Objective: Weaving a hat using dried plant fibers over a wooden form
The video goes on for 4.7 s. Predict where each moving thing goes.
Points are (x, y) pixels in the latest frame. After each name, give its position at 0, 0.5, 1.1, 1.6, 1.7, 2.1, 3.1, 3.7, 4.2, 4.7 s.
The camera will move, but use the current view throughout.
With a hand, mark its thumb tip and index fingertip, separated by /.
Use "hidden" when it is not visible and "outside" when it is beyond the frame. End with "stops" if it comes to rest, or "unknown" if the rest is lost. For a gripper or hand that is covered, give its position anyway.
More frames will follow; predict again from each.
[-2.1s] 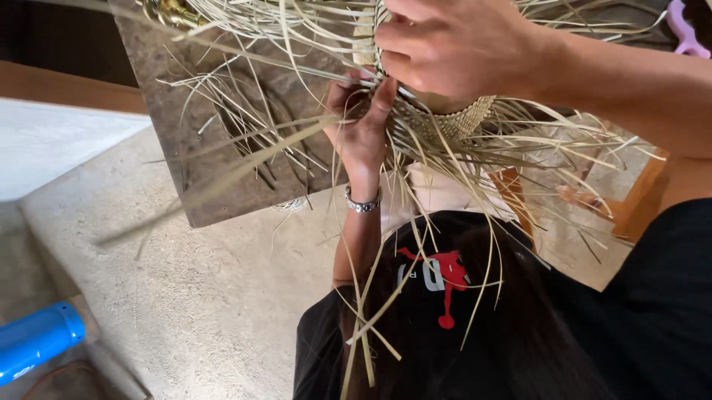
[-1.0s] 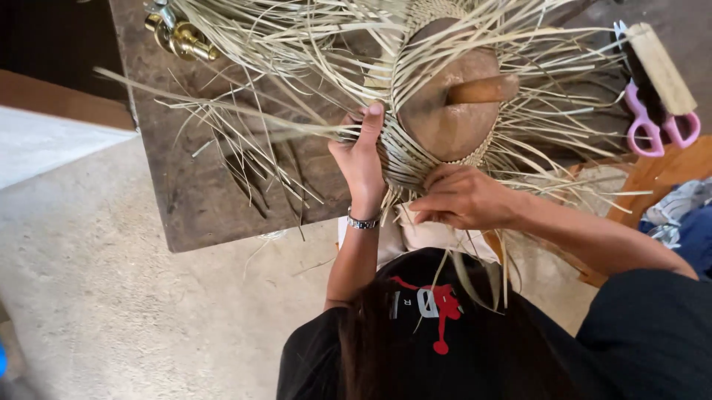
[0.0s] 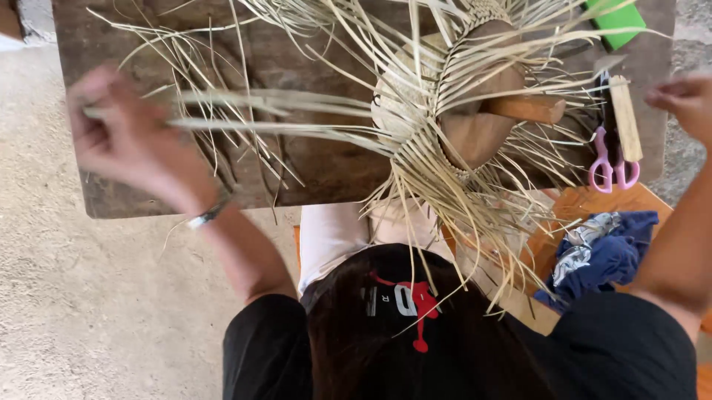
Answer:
partly woven straw hat on a wooden form: (462, 100) (466, 97) (471, 96) (460, 88) (458, 87) (478, 97) (453, 93) stops
left hand: (107, 71)/(110, 72) (322, 217)/(334, 217) (419, 71)/(419, 86) unknown
right hand: (642, 93)/(647, 88) (588, 108)/(583, 97) (416, 165)/(443, 173) (434, 174)/(459, 181) (439, 177)/(462, 185) (502, 218)/(515, 213) (415, 286)/(414, 279) (422, 235)/(425, 237) (439, 226)/(446, 230) (555, 193)/(546, 204)

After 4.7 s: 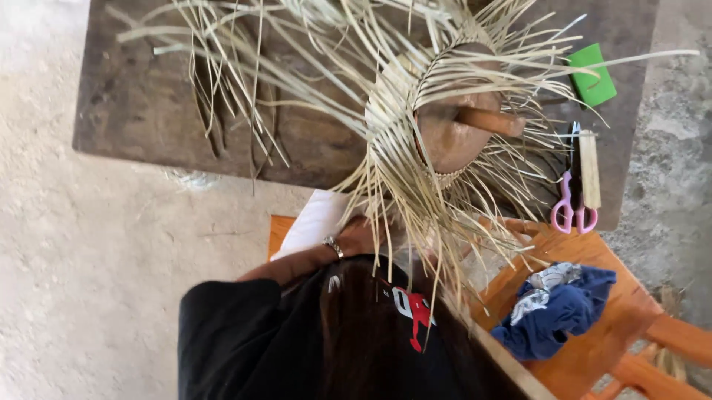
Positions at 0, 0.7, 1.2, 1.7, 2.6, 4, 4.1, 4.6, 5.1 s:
partly woven straw hat on a wooden form: (439, 111) (439, 111) (439, 111) (439, 111) (439, 111) (445, 123) (446, 125) (452, 118) (453, 114)
left hand: (384, 236)/(391, 223) (385, 236)/(381, 234) (330, 238)/(323, 240) (335, 220)/(321, 240) (294, 227)/(286, 241) (380, 207)/(368, 206) (384, 185)/(366, 181) (425, 140)/(404, 132) (411, 132)/(401, 132)
right hand: (525, 237)/(516, 247) (544, 276)/(525, 275) (533, 245)/(533, 252) (520, 278)/(519, 275) (417, 221)/(426, 183) (433, 210)/(443, 216) (432, 212)/(443, 216) (427, 219)/(441, 223) (514, 187)/(526, 179)

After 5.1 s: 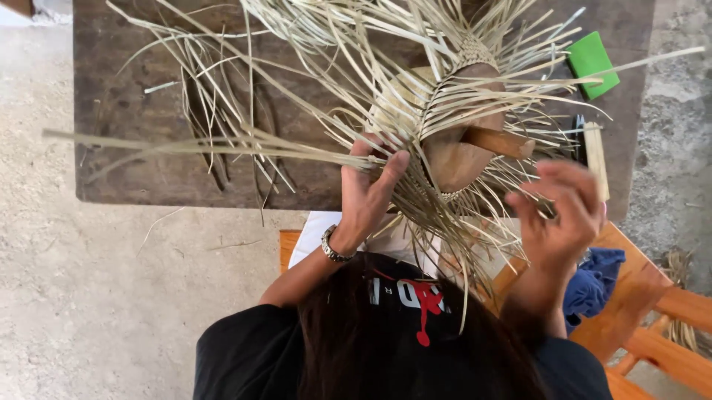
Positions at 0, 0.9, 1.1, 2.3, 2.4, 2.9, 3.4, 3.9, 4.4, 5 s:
left hand: (404, 154)/(394, 152) (442, 150)/(430, 148) (438, 151)/(430, 150) (426, 164)/(416, 163) (426, 168)/(414, 164) (424, 162)/(412, 165) (428, 161)/(414, 157) (430, 160)/(419, 159) (422, 158)/(411, 146) (424, 162)/(416, 154)
right hand: (512, 197)/(524, 186) (510, 144)/(507, 155) (506, 151)/(503, 157) (509, 151)/(507, 147) (513, 159)/(509, 154) (503, 154)/(498, 151) (514, 148)/(505, 153) (498, 155)/(496, 152) (482, 178)/(489, 181) (419, 138)/(412, 138)

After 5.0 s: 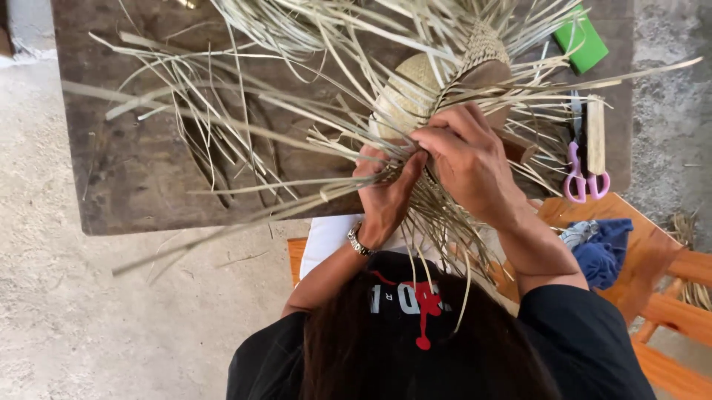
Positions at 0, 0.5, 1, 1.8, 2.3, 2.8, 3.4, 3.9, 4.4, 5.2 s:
partly woven straw hat on a wooden form: (445, 102) (450, 99) (458, 98) (447, 100) (452, 104) (447, 120) (450, 113) (441, 120) (443, 119) (461, 116)
left hand: (429, 154)/(420, 148) (427, 156)/(389, 138) (419, 151)/(381, 128) (412, 147)/(367, 116) (409, 140)/(382, 118) (411, 139)/(392, 125) (394, 165)/(374, 115) (387, 198)/(373, 159) (385, 203)/(388, 187) (377, 190)/(406, 170)
right hand: (422, 132)/(415, 133) (417, 137)/(416, 142) (410, 140)/(421, 145) (408, 146)/(410, 143) (397, 169)/(405, 173) (339, 250)/(346, 257) (332, 236)/(328, 231) (367, 300)/(354, 294) (646, 217)/(612, 222) (576, 271)/(539, 272)

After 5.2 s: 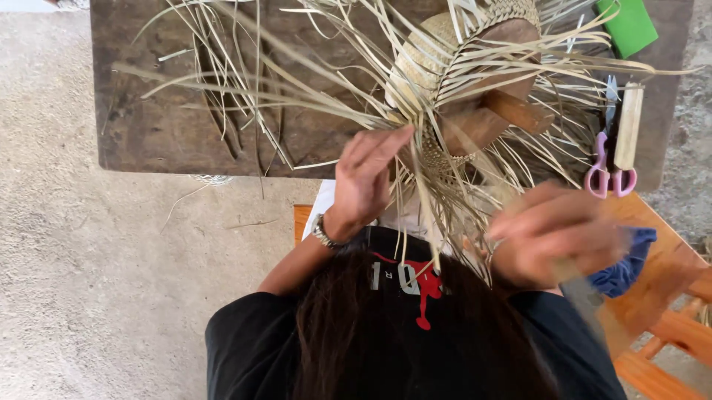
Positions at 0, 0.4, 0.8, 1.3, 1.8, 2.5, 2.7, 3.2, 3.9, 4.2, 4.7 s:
partly woven straw hat on a wooden form: (469, 80) (466, 85) (447, 80) (449, 84) (452, 80) (443, 85) (445, 83) (439, 83) (440, 86) (443, 84) (442, 80)
left hand: (380, 156)/(409, 137) (383, 162)/(382, 143) (378, 145)/(385, 143) (377, 139)/(382, 145) (383, 145)/(382, 146) (382, 149)/(383, 153) (381, 153)/(383, 151) (375, 147)/(383, 153) (377, 152)/(386, 145) (383, 142)/(383, 151) (387, 146)/(385, 139)
right hand: (561, 245)/(525, 246) (326, 232)/(331, 233) (385, 238)/(368, 237) (458, 170)/(458, 174) (448, 159)/(458, 147) (375, 160)/(374, 135) (379, 143)/(373, 132) (386, 155)/(387, 156) (382, 151)/(385, 140) (397, 151)/(402, 150) (378, 135)/(387, 124)

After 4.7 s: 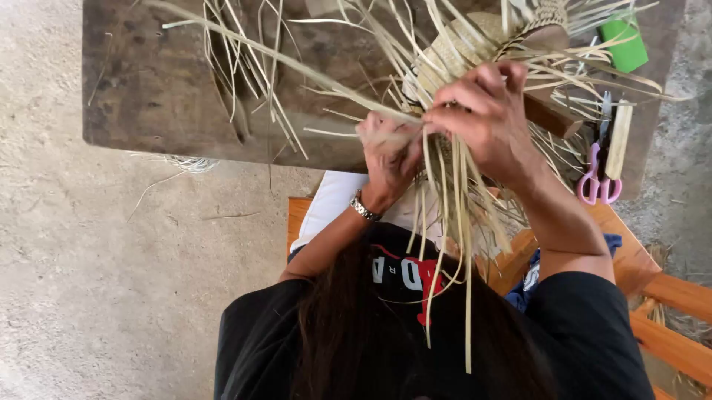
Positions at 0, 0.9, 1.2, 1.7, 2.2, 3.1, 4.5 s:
partly woven straw hat on a wooden form: (494, 69) (500, 65) (498, 68) (499, 68) (505, 69) (508, 64) (523, 72)
left hand: (425, 132)/(423, 125) (425, 126)/(431, 119) (443, 118)/(440, 128) (435, 121)/(439, 123) (434, 118)/(437, 119) (447, 116)/(445, 113) (454, 106)/(459, 107)
right hand: (419, 120)/(430, 110) (431, 117)/(435, 107) (460, 142)/(449, 129) (444, 111)/(448, 115) (432, 94)/(444, 89) (454, 85)/(452, 89) (459, 94)/(463, 96)

